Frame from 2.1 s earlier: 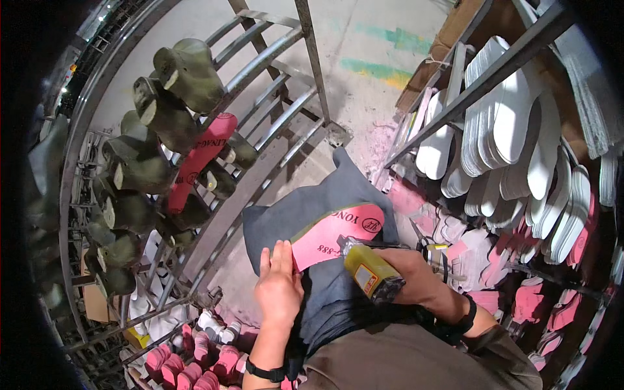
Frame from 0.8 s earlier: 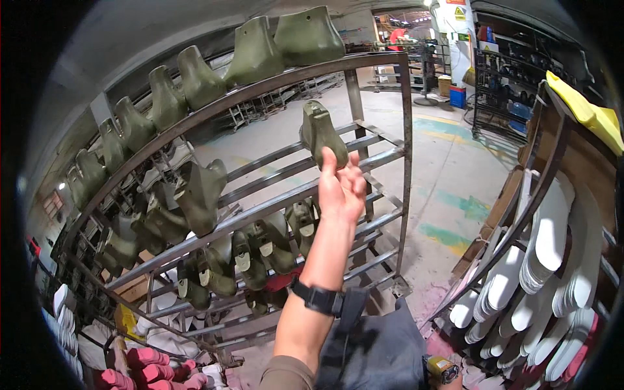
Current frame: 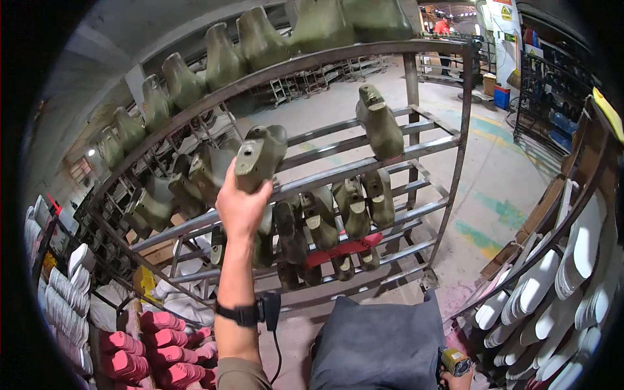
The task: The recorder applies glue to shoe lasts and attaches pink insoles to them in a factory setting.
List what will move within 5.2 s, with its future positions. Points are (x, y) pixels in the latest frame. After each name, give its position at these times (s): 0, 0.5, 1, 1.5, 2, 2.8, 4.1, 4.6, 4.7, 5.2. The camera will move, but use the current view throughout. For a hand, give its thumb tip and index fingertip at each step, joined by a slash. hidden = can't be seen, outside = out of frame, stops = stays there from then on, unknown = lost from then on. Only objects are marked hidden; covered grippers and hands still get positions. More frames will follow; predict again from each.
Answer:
yellow staple gun: (455, 362) (470, 345) (462, 314) (464, 313) (464, 313) (456, 321) (453, 328) (449, 330) (448, 330) (460, 340)
green shoe last: (258, 158) (371, 328) (393, 337) (393, 337) (393, 337) (393, 337) (394, 330) (399, 328) (398, 328) (392, 335)
pink printed insole: hidden hidden hidden outside outside (274, 251) (399, 341) stops
left hand: (265, 181)/(245, 160) (330, 329)/(345, 327) (304, 345)/(304, 340) outside outside (258, 298)/(241, 272) (361, 355)/(371, 332) (357, 353)/(370, 328) (357, 353)/(370, 327) (356, 349)/(373, 322)
right hand: (441, 373)/(449, 363) (458, 352)/(465, 344) (451, 320)/(459, 310) (454, 320)/(460, 311) (453, 320)/(458, 314) (443, 330)/(451, 321) (437, 337)/(444, 330) (436, 336)/(441, 332) (435, 337)/(441, 330) (446, 348)/(451, 340)

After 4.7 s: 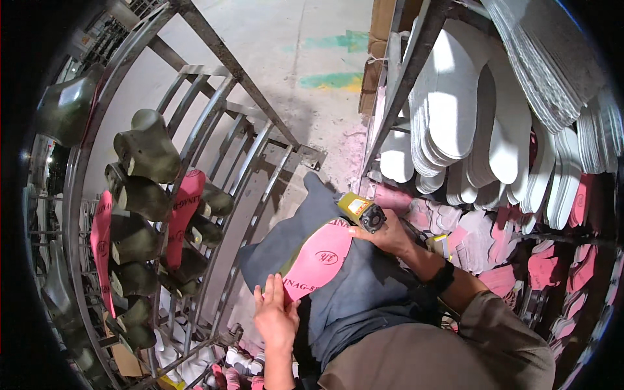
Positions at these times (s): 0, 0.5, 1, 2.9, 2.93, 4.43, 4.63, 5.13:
yellow staple gun: (361, 212) (385, 216) (371, 277) (409, 231) (410, 232) (363, 198) (352, 200) (354, 200)
green shoe last: (305, 251) (309, 258) (303, 253) (53, 165) stops
green shoe last: (57, 311) (57, 311) (57, 311) (57, 311) (57, 311) (279, 298) (250, 294) (249, 288)
left hand: (295, 305)/(277, 276) (289, 303)/(274, 269) (292, 303)/(279, 271) (55, 174)/(71, 153) (64, 179)/(79, 159) (270, 287)/(275, 282) (209, 265)/(196, 258) (195, 251)/(183, 247)
right hand: (351, 232)/(352, 216) (374, 240)/(374, 221) (378, 297)/(359, 264) (405, 253)/(407, 225) (405, 253)/(405, 227) (355, 220)/(362, 205) (343, 220)/(349, 201) (344, 222)/(353, 199)

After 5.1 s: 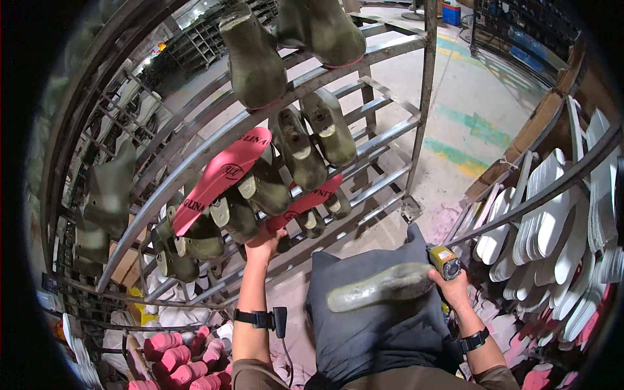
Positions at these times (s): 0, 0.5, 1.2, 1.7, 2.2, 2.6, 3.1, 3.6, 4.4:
yellow staple gun: (444, 261) (444, 264) (448, 276) (447, 277) (453, 305) (440, 312) (424, 320) (459, 300) (463, 304)
green shoe last: (380, 288) (386, 287) (412, 282) (411, 284) (395, 286) (397, 276) (396, 276) (393, 302) (186, 99)
pink printed insole: (304, 203) (315, 217) (453, 287) (485, 278) (473, 268) (456, 266) (440, 280) (378, 298) hidden
left hand: (287, 231)/(273, 221) (282, 266)/(266, 245) (351, 321)/(352, 290) (344, 317)/(347, 286) (347, 314)/(348, 284) (352, 316)/(354, 286) (353, 319)/(357, 288) (374, 331)/(375, 303) (180, 131)/(224, 118)
right hand: (429, 274)/(441, 260) (429, 275)/(440, 264) (437, 288)/(442, 280) (435, 289)/(439, 277) (446, 318)/(456, 297) (435, 330)/(437, 304) (421, 335)/(425, 307) (448, 318)/(459, 302) (451, 319)/(462, 300)

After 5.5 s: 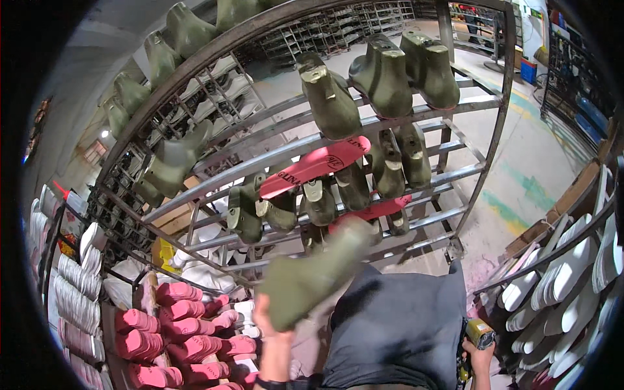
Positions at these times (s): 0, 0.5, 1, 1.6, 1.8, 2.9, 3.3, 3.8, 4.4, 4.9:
yellow staple gun: (479, 333) (478, 305) (474, 304) (469, 304) (473, 306) (479, 315) (454, 349) (460, 353) (477, 343) (475, 340)
green shoe last: (312, 275) (414, 318) (412, 316) (435, 316) (426, 303) (428, 305) (421, 303) (419, 305) (427, 315) (292, 217)
pink printed insole: (315, 166) (315, 166) (315, 166) (395, 303) (422, 320) (426, 316) (423, 316) (423, 319) (426, 295) hidden
left hand: (264, 297)/(276, 278) (359, 295)/(356, 285) (284, 201)/(276, 174) (353, 329)/(356, 300) (378, 326)/(391, 306) (372, 327)/(394, 298) (376, 326)/(397, 298) (374, 325)/(394, 301) (393, 332)/(401, 308) (285, 274)/(310, 237)
right hand: (465, 344)/(472, 335) (465, 313)/(474, 307) (460, 311)/(467, 307) (454, 311)/(466, 303) (460, 313)/(466, 308) (468, 320)/(472, 314) (452, 363)/(457, 338) (450, 364)/(459, 341) (463, 356)/(475, 346) (463, 353)/(478, 340)

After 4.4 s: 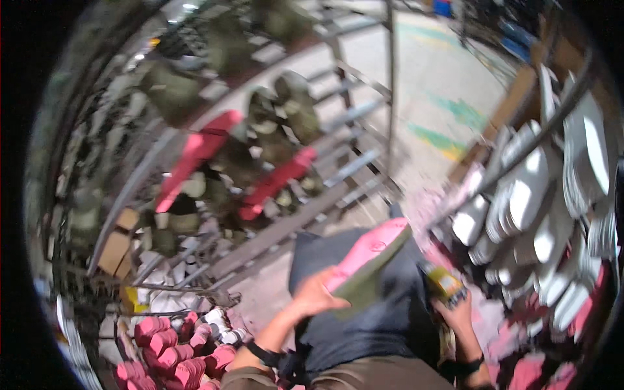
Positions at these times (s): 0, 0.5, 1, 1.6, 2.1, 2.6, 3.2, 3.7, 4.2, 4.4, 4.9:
yellow staple gun: (444, 285) (441, 281) (444, 288) (441, 275) (446, 274) (442, 270) (420, 241) (418, 244) (424, 254) (423, 255) (435, 267)
green shoe last: (372, 273) (169, 224) (124, 124) (127, 131) stops
green shoe last: hidden hidden hidden (92, 199) (88, 241) (340, 286) (354, 265) (361, 264) (361, 258) stops
pink printed insole: (278, 182) (278, 182) (278, 182) (278, 182) (278, 182) (278, 182) (280, 181) (361, 262) (373, 266) stops
left hand: (343, 300)/(343, 272) (187, 283)/(200, 235) (132, 148)/(156, 130) (90, 215)/(84, 224) (96, 274)/(92, 267) (294, 295)/(302, 285) (266, 211)/(253, 197) (321, 293)/(316, 261) (324, 295)/(322, 264) (323, 294)/(322, 262) (322, 290)/(322, 258)
right hand: (432, 302)/(443, 288) (433, 297)/(445, 279) (432, 305)/(447, 281) (430, 293)/(436, 273) (436, 290)/(445, 277) (428, 278)/(436, 270) (406, 254)/(416, 241) (406, 254)/(413, 249) (410, 265)/(416, 258) (410, 264)/(416, 254) (424, 282)/(428, 270)

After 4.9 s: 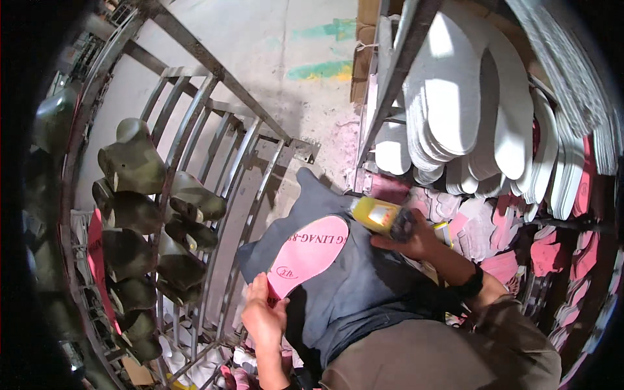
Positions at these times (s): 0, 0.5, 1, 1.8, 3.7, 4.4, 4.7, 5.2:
yellow staple gun: (382, 217) (364, 266) (358, 278) (392, 213) (394, 210) (361, 193) (358, 194) (352, 204)
green shoe last: (300, 251) (299, 251) (293, 248) (134, 371) hidden hidden hidden hidden
green shoe last: (104, 387) (104, 387) (104, 387) (104, 387) (187, 388) (319, 261) (317, 264) (336, 249)
pink printed insole: (98, 268) (98, 268) (98, 268) (98, 268) (98, 268) (98, 268) (105, 268) (287, 284)
left hand: (285, 301)/(263, 274) (287, 301)/(267, 274) (286, 304)/(267, 275) outside/(161, 366) outside (243, 304)/(234, 296) (127, 316)/(118, 317) (282, 326)/(258, 310)
right hand: (377, 244)/(378, 222) (370, 286)/(355, 256) (361, 296)/(347, 267) (389, 239)/(395, 209) (394, 233)/(390, 219) (353, 213)/(360, 195) (350, 216)/(356, 200) (342, 225)/(345, 204)

